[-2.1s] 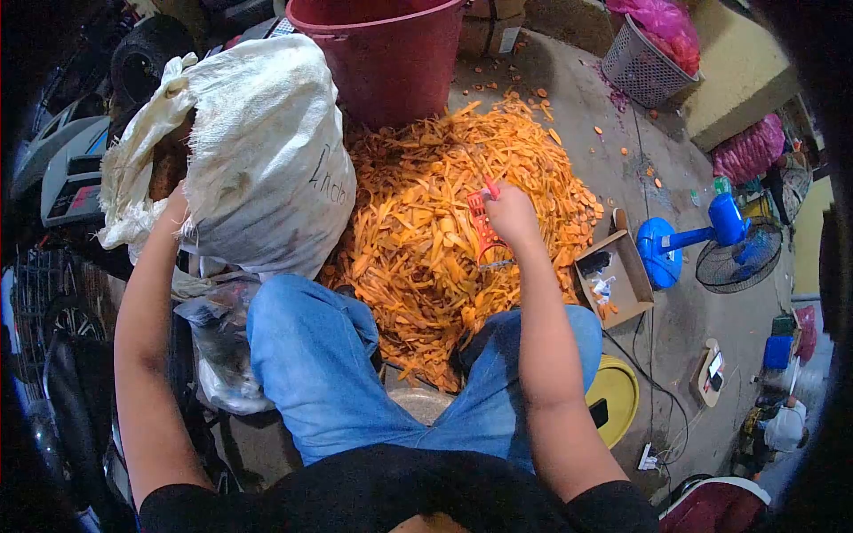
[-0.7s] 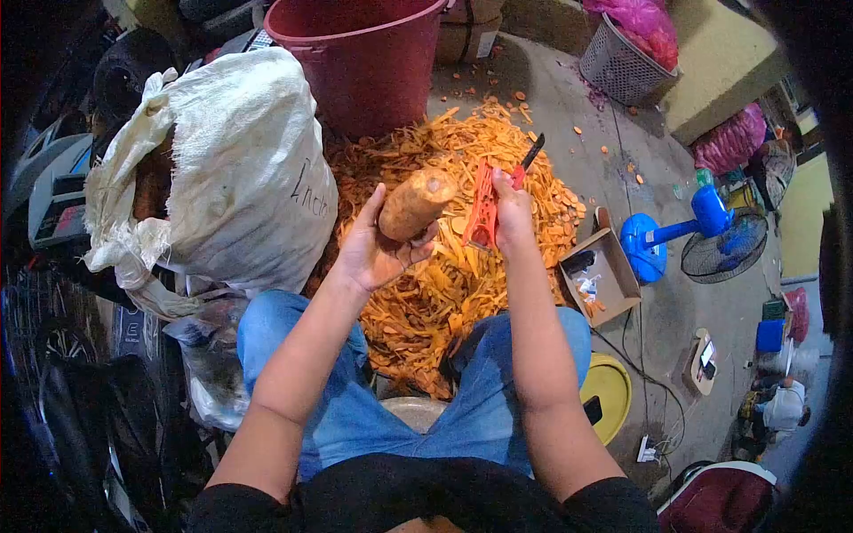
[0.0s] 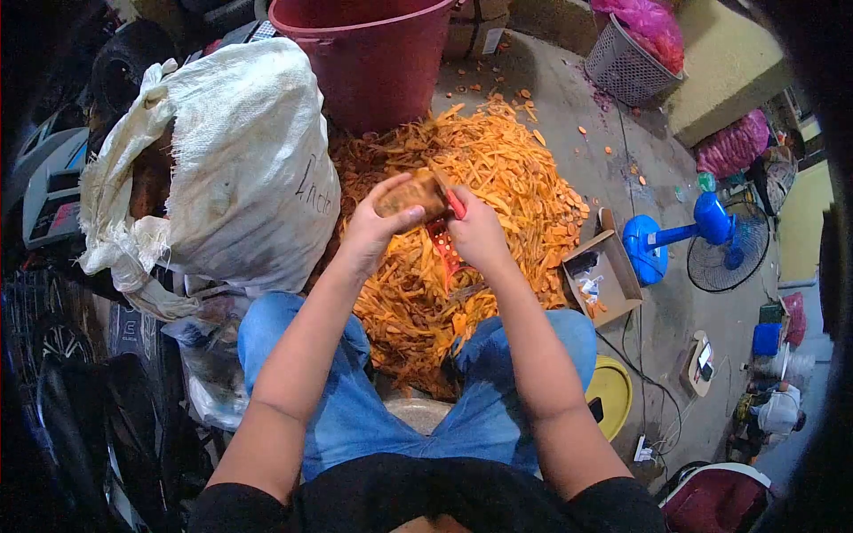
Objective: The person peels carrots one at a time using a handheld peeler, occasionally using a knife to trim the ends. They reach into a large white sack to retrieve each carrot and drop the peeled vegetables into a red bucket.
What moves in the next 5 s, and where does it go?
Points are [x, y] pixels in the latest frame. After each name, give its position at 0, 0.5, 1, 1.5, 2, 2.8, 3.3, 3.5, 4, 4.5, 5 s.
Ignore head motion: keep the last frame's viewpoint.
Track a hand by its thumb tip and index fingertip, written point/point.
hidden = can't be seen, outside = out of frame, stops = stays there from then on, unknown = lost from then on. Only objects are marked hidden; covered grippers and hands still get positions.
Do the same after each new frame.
orange plastic peeler: [445, 251] [475, 227] [453, 233] [441, 234] [448, 225] [514, 198] [495, 197] [486, 203] [513, 196] [515, 197] [501, 200]
red-handled knife: [448, 195] [488, 189] [506, 182] [479, 192] [499, 186] [563, 176] [544, 179] [547, 180] [574, 174] [572, 175] [558, 173]
short thick carrot: [409, 197] [407, 225] [444, 262] [436, 265] [435, 258] [451, 276] [447, 262] [436, 251] [443, 257] stops
left hand: [421, 211]/[411, 179] [399, 191]/[421, 208] [432, 229]/[458, 236] [430, 224]/[454, 234] [431, 223]/[456, 237] [451, 243]/[471, 264] [441, 227]/[464, 243] [430, 224]/[452, 236] [441, 226]/[465, 240] stops
right hand: [450, 215]/[450, 205] [478, 185]/[478, 190] [482, 189]/[473, 202] [466, 192]/[464, 199] [482, 184]/[478, 196] [538, 174]/[531, 188] [522, 172]/[516, 186] [516, 181]/[508, 193] [544, 173]/[534, 182] [541, 179]/[532, 186] [531, 174]/[520, 188]

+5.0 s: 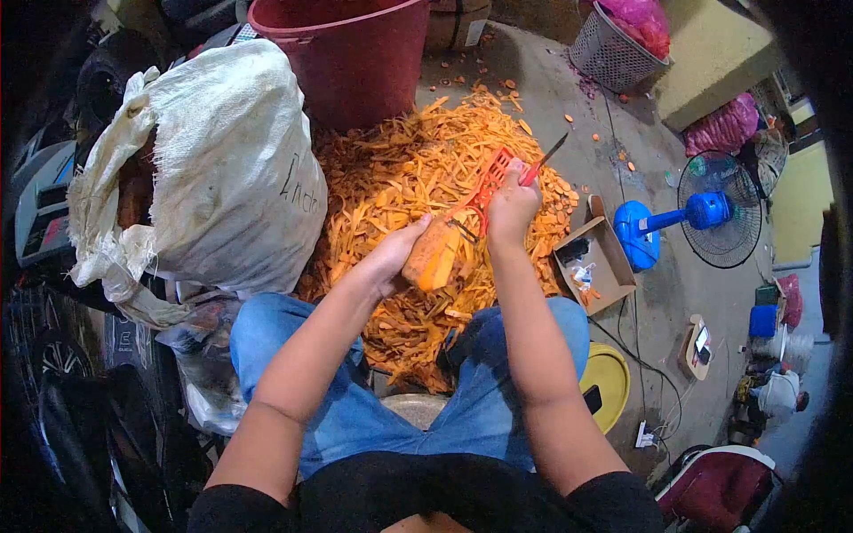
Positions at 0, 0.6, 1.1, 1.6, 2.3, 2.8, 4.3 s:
orange plastic peeler: [485, 189] [442, 211] [495, 188] [502, 185] [431, 227] [440, 212] [472, 192]
red-handled knife: [542, 160] [502, 168] [558, 162] [560, 161] [476, 190] [490, 178] [532, 160]
short thick carrot: [433, 253] [415, 242] [424, 246] [430, 252] [421, 259] [421, 249] [429, 260]
left hand: [427, 215]/[452, 236] [414, 206]/[440, 217] [420, 215]/[444, 231] [420, 218]/[444, 231] [414, 215]/[442, 227] [416, 207]/[447, 222] [428, 212]/[451, 236]
right hand: [515, 162]/[505, 176] [474, 169]/[467, 179] [523, 161]/[517, 164] [523, 168]/[515, 179] [466, 183]/[462, 185] [473, 172]/[468, 176] [503, 157]/[492, 165]

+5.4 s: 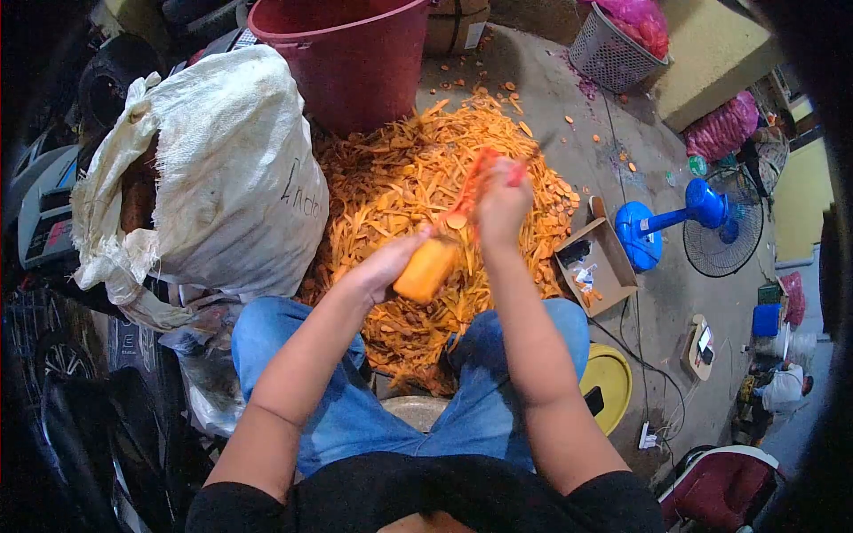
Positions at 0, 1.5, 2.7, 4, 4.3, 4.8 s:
orange plastic peeler: [469, 193] [440, 261] [428, 256] [447, 265] [440, 262] [446, 270]
red-handled knife: [528, 161] [413, 224] [441, 190] [415, 227] [418, 221] [439, 230]
short thick carrot: [426, 269] [396, 221] [400, 213] [395, 221] [396, 230] [411, 258]
left hand: [425, 227]/[447, 247] [406, 249]/[404, 214] [407, 236]/[383, 202] [401, 246]/[390, 210] [401, 258]/[393, 222] [419, 291]/[421, 243]
right hand: [501, 160]/[493, 167] [434, 229]/[439, 223] [426, 208]/[424, 212] [433, 229]/[442, 223] [436, 228]/[438, 220] [437, 242]/[446, 244]

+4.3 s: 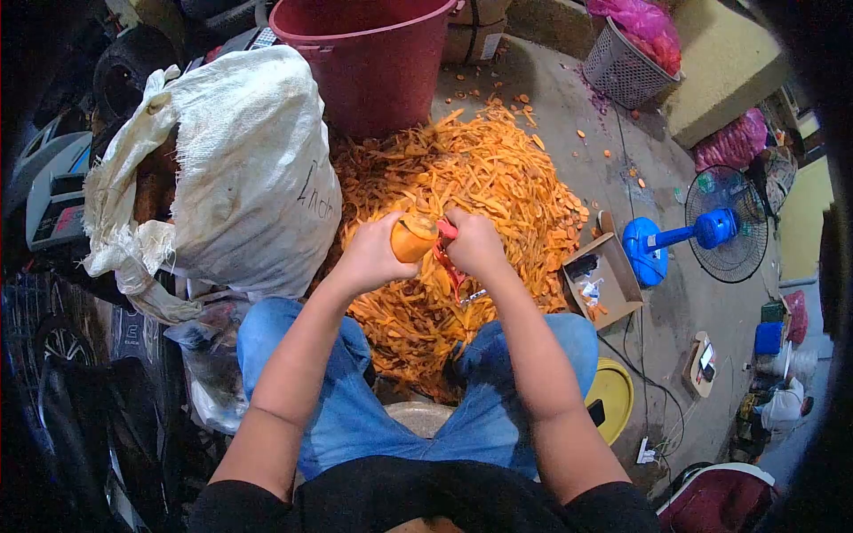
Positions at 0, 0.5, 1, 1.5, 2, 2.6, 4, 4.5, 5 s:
orange plastic peeler: [453, 270] [457, 279] [533, 255] [517, 257] [507, 261] [507, 257] [468, 205] [441, 225] [486, 196]
red-handled knife: [433, 229] [452, 239] [570, 202] [536, 207] [518, 213] [519, 211] [530, 166] [490, 173] [548, 163]
short thick carrot: [413, 237] [428, 265] [404, 246] hidden hidden hidden hidden hidden hidden
long tapered carrot: hidden hidden hidden hidden hidden [136, 182] [432, 231] [426, 246] [430, 239]
left hand: [417, 265]/[410, 229] [434, 297]/[438, 251] [387, 268]/[416, 229] [174, 98]/[170, 94] [179, 197]/[179, 188] [105, 197]/[106, 183] [415, 213]/[448, 223] [420, 215]/[448, 220] [419, 219]/[448, 233]
right hand: [451, 237]/[453, 229] [450, 250]/[458, 253] [539, 218]/[535, 227] [523, 219]/[526, 227] [511, 219]/[520, 233] [508, 221]/[511, 224] [497, 169]/[486, 189] [468, 178]/[459, 197] [517, 164]/[503, 174]

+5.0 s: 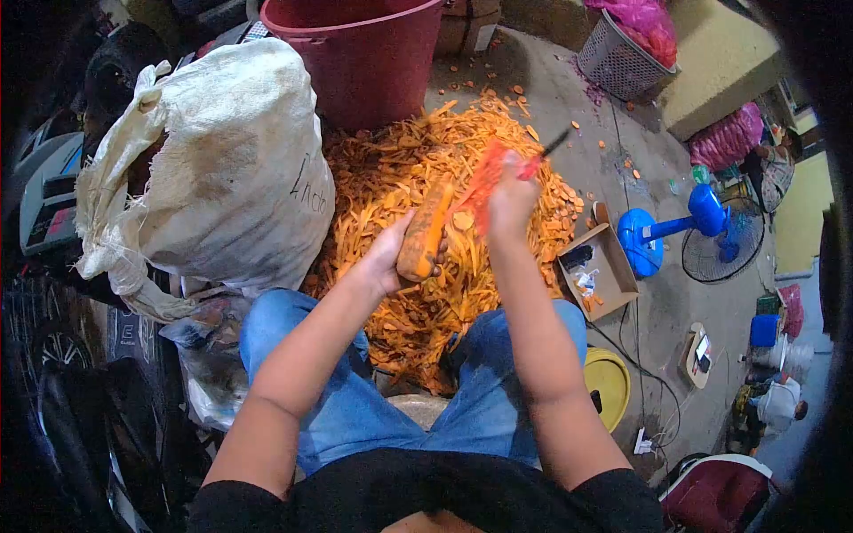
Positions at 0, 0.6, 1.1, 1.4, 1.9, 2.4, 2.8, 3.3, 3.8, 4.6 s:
orange plastic peeler: [481, 187] [523, 179] [533, 178] [421, 224] [457, 197] [509, 172] [523, 168] [430, 224] [499, 184] [435, 221]
red-handled knife: [544, 153] [579, 167] [580, 168] [462, 187] [518, 164] [569, 155] [577, 151] [481, 184] [563, 163] [475, 185]
long tapered carrot: [425, 231] [425, 237] [449, 264] [417, 247] [424, 227] [429, 235] [447, 255] [422, 247] [430, 234] [428, 251]
left hand: [413, 211]/[443, 224] [414, 215]/[443, 233] [441, 242]/[458, 262] [413, 207]/[439, 221] [412, 210]/[437, 223] [425, 217]/[448, 236] [436, 233]/[457, 248] [418, 213]/[443, 222] [422, 219]/[445, 239] [422, 214]/[445, 221]
right hand: [512, 154]/[498, 165] [552, 161]/[538, 163] [558, 159]/[544, 167] [460, 177]/[454, 190] [488, 165]/[480, 174] [536, 153]/[523, 157] [554, 149]/[545, 157] [465, 184]/[460, 189] [530, 160]/[522, 164] [462, 178]/[461, 183]

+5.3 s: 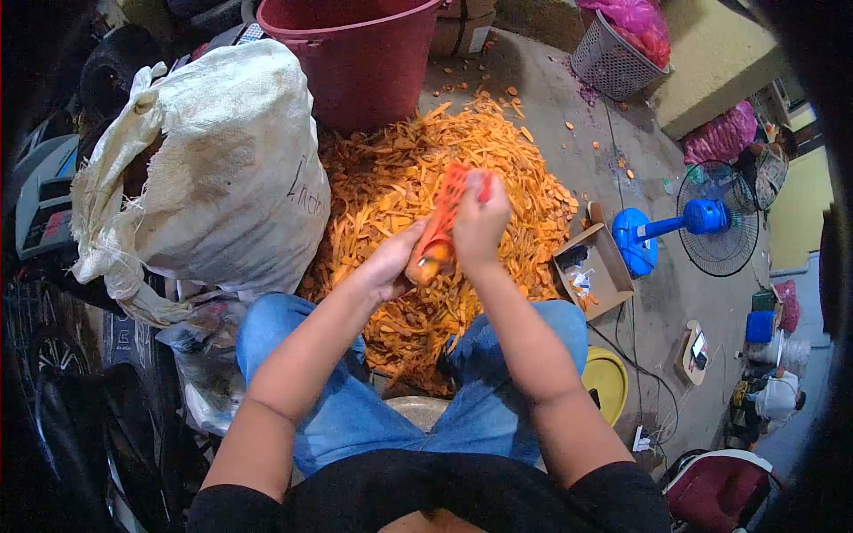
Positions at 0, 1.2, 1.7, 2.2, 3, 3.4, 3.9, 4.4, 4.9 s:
orange plastic peeler: [443, 216] [506, 180] [523, 177] [525, 180] [478, 195] [432, 215] [458, 191] [463, 186] [535, 178]
red-handled knife: [486, 180] [552, 167] [589, 172] [589, 172] [535, 164] [474, 182] [522, 161] [526, 156] [590, 171]
long tapered carrot: [428, 249] [442, 258] [436, 261] [428, 242] [408, 227] [420, 258] [416, 237] [411, 230] [444, 264]
left hand: [417, 217]/[443, 228] [430, 231]/[450, 249] [431, 228]/[464, 249] [445, 243]/[431, 224] [398, 208]/[421, 215] [418, 216]/[441, 226] [409, 213]/[433, 227] [399, 211]/[426, 219] [437, 237]/[457, 254]
right hand: [476, 175]/[470, 181] [532, 155]/[526, 165] [560, 161]/[545, 166] [559, 162]/[542, 164] [507, 163]/[498, 170] [460, 177]/[456, 186] [495, 158]/[485, 166] [495, 158]/[486, 168] [561, 162]/[553, 167]

